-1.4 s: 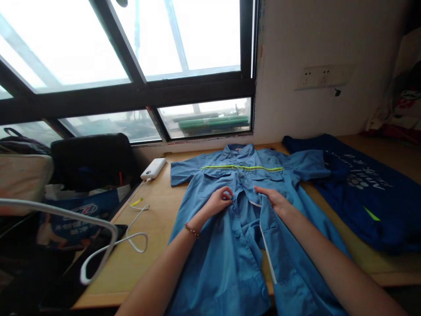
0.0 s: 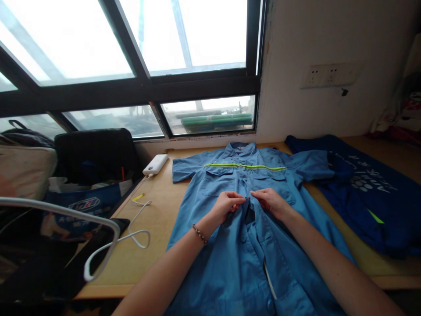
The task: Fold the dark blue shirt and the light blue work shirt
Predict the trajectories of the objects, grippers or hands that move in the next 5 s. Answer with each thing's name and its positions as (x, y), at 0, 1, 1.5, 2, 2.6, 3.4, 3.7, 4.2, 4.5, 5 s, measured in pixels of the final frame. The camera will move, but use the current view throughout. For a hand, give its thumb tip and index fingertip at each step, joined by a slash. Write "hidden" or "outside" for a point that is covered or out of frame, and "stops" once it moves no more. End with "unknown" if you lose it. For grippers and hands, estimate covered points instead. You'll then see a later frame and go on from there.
light blue work shirt: (251, 216) (251, 217) (252, 219) (252, 220) (252, 219) (253, 211) (253, 199) (254, 203) (255, 202) (251, 202)
left hand: (246, 200)/(244, 201) (246, 204)/(246, 204) (254, 203)/(251, 209) (250, 199)/(248, 208) (248, 197)/(247, 206) (247, 198)/(243, 204) (248, 185)/(245, 190) (249, 186)/(247, 190) (251, 207)/(253, 197) (245, 211)/(243, 208)
right hand: (250, 193)/(251, 201) (248, 203)/(249, 204) (253, 203)/(254, 205) (250, 203)/(253, 206) (245, 200)/(251, 203) (244, 187)/(250, 194) (251, 176)/(254, 183) (259, 221)/(260, 219) (268, 207)/(264, 203) (270, 199)/(265, 205)

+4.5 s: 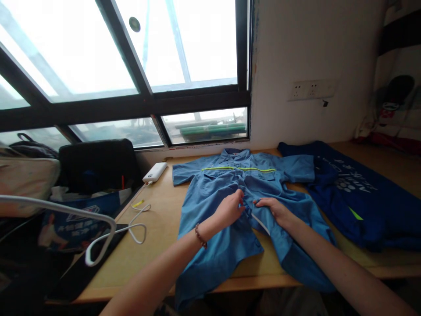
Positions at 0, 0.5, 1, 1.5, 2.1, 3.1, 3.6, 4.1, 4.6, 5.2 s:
light blue work shirt: (245, 203) (242, 203) (240, 204) (240, 205) (240, 204) (240, 205) (242, 205) (242, 193) (244, 193) (242, 191)
left hand: (242, 208)/(244, 198) (237, 212)/(235, 210) (246, 222)/(245, 224) (245, 219)/(240, 217) (246, 220)/(241, 219) (245, 214)/(239, 213) (245, 215)/(243, 209) (239, 200)/(239, 192) (248, 220)/(243, 189) (248, 212)/(247, 205)
right hand: (257, 207)/(254, 204) (258, 199)/(254, 205) (250, 210)/(245, 210) (249, 216)/(248, 220) (245, 218)/(244, 219) (243, 218)/(250, 224) (245, 208)/(251, 217) (242, 190)/(245, 196) (248, 224)/(249, 221) (260, 195)/(257, 197)

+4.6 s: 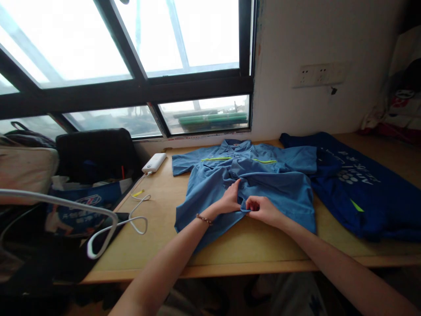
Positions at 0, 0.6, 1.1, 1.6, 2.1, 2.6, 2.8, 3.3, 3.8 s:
left hand: (247, 211)/(242, 180) (247, 203)/(246, 196) (263, 222)/(263, 222) (261, 216)/(257, 217) (247, 197)/(246, 199) (251, 200)/(248, 203) (249, 198)/(247, 203) (245, 202)/(239, 200) (245, 206)/(239, 199)
right hand: (247, 215)/(248, 212) (260, 186)/(257, 189) (263, 185)/(259, 189) (259, 195)/(252, 188) (256, 196)/(255, 201) (249, 202)/(250, 203) (248, 204)/(252, 205) (246, 205)/(247, 200) (245, 200)/(248, 202)

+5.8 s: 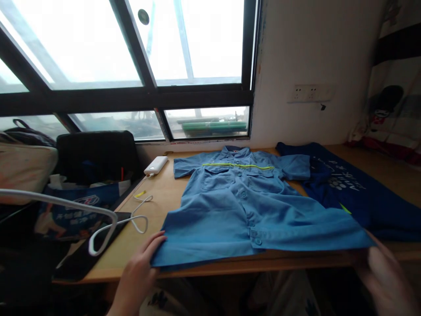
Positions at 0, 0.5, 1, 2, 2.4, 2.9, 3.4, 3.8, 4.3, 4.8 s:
light blue work shirt: (245, 200) (246, 209) (247, 221) (245, 218) (242, 213) (245, 218) stops

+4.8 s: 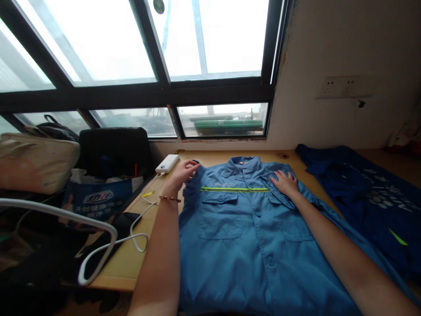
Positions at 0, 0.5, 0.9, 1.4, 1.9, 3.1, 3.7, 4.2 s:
light blue work shirt: (261, 230) (261, 230) (259, 229) (258, 228) (256, 220) (261, 224) (265, 230) (262, 232)
right hand: (271, 178)/(275, 172) (271, 178)/(275, 172) (271, 178)/(275, 172) (282, 173)/(286, 170) (284, 167)/(286, 167) (335, 224)/(319, 202) (342, 222)/(323, 212) (343, 292)/(317, 269)

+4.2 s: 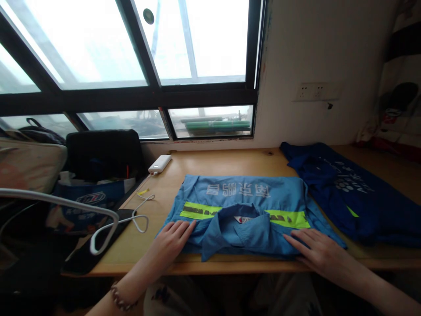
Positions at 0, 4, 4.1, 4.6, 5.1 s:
light blue work shirt: (245, 215) (321, 146) (321, 146) (316, 146) (327, 140)
left hand: (181, 236)/(198, 223) (286, 159)/(274, 156) (279, 164)/(268, 159) stops

